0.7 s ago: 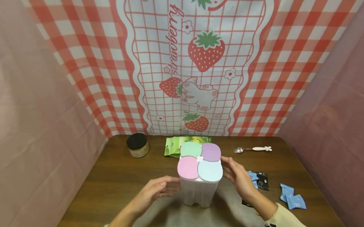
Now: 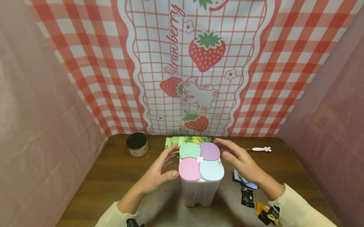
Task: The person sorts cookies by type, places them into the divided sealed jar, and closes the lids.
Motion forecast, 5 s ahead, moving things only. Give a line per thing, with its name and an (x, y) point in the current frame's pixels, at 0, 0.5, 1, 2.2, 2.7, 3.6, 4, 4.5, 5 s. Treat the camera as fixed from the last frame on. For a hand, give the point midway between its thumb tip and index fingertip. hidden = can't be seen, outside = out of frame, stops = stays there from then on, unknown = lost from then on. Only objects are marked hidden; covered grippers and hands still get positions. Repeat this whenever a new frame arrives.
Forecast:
left hand: (178, 158) (185, 159) (186, 160) (185, 160) (186, 160) (186, 161) (186, 160) (187, 160) (195, 156)
right hand: (219, 146) (216, 146) (218, 154) (220, 174) (220, 174) (221, 173) (220, 171) (220, 162) (217, 154)

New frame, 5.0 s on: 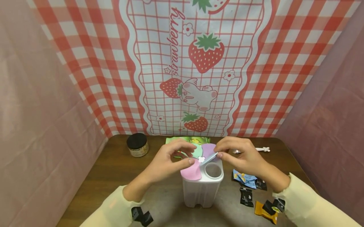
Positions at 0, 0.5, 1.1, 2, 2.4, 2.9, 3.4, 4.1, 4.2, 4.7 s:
black cookie packet: (261, 184) (261, 184) (261, 184) (261, 184) (260, 181) (259, 180) (261, 175) (256, 154) (252, 153) (229, 153)
left hand: (194, 155) (204, 162) stops
right hand: (216, 153) (215, 151) (237, 152) (264, 176) (263, 179) (261, 179) (265, 175) (261, 152) (257, 150) (237, 151)

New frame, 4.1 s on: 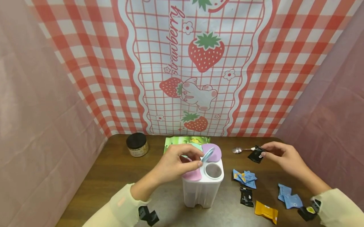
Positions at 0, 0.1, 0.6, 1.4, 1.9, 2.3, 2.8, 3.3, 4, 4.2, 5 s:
black cookie packet: (257, 154) (253, 153) (230, 153) (213, 167) (212, 172) (213, 173) hidden hidden hidden hidden hidden
right hand: (261, 152) (257, 150) (237, 151) (220, 164) (218, 171) (219, 170) (222, 174) (239, 160) (248, 171) (247, 174) (248, 175)

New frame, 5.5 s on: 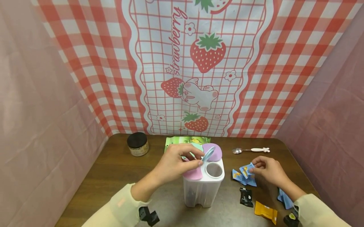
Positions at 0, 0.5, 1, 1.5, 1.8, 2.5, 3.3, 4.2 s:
blue and yellow cookie packet: (247, 170) (241, 153) (223, 158) (214, 166) (213, 168) hidden hidden hidden
right hand: (250, 167) (243, 148) (230, 153) (221, 162) (217, 166) (217, 173) (236, 161) (250, 174)

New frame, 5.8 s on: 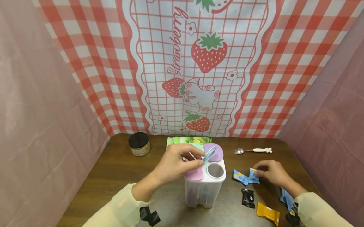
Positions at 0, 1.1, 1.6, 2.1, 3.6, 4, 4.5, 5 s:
blue and yellow cookie packet: (254, 176) (233, 152) (217, 162) (215, 169) hidden hidden hidden hidden
right hand: (253, 171) (239, 150) (225, 159) (220, 167) (253, 168) (280, 179) (297, 193) (297, 201)

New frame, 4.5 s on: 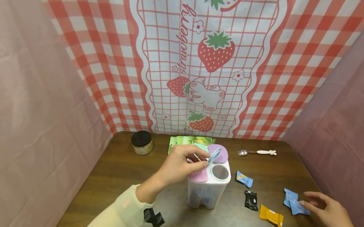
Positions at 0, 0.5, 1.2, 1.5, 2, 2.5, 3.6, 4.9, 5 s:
light blue cookie packet: (299, 207) (299, 207) (300, 207) (301, 207) (300, 195) (285, 165) (225, 166) hidden hidden
right hand: (302, 197) (301, 205) (302, 205) (301, 203) (303, 189) (288, 161) (227, 163) (222, 174) (223, 173)

